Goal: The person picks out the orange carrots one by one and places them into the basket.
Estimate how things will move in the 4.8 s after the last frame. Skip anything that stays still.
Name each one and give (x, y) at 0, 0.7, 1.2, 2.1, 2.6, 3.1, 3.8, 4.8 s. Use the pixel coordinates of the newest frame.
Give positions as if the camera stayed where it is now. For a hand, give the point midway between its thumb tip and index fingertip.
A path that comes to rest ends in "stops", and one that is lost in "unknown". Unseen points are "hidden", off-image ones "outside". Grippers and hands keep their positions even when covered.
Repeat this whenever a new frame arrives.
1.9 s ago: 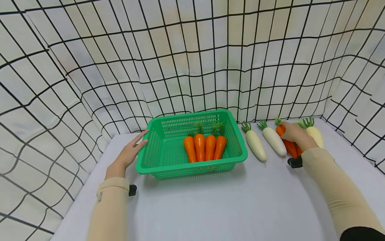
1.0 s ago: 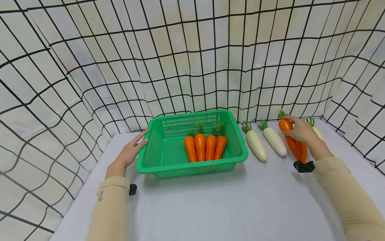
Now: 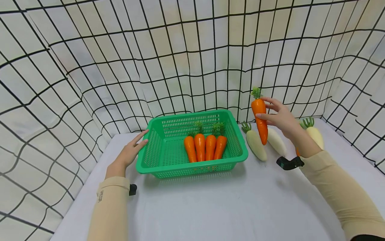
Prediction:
slender orange carrot: (260, 120) (225, 122) (207, 119) (191, 123) (179, 130) (176, 140) (173, 149) (177, 150)
right hand: (250, 106) (213, 107) (196, 107) (179, 112) (167, 119) (166, 129) (169, 138) (174, 133)

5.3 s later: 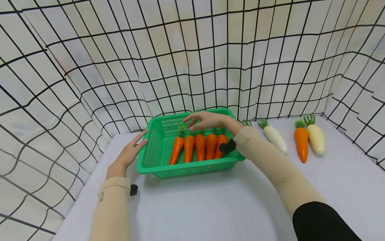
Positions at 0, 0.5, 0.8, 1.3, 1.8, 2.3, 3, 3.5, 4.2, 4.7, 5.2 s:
thick orange carrot: (301, 144) (301, 144) (301, 144) (301, 144) (301, 144) (300, 145) hidden hidden (286, 123) (261, 117) (233, 120)
right hand: (179, 126) (199, 120) (217, 117) (258, 118) (288, 125) (290, 129) unknown

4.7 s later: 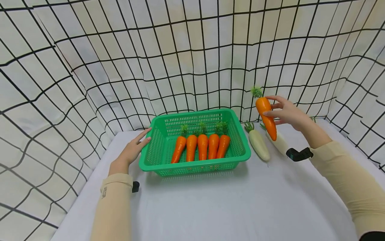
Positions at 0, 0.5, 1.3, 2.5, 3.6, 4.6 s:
thick orange carrot: (266, 117) (240, 119) (212, 115) (174, 128) (172, 141) (168, 149)
right hand: (256, 105) (229, 107) (201, 106) (163, 117) (164, 129) (166, 136)

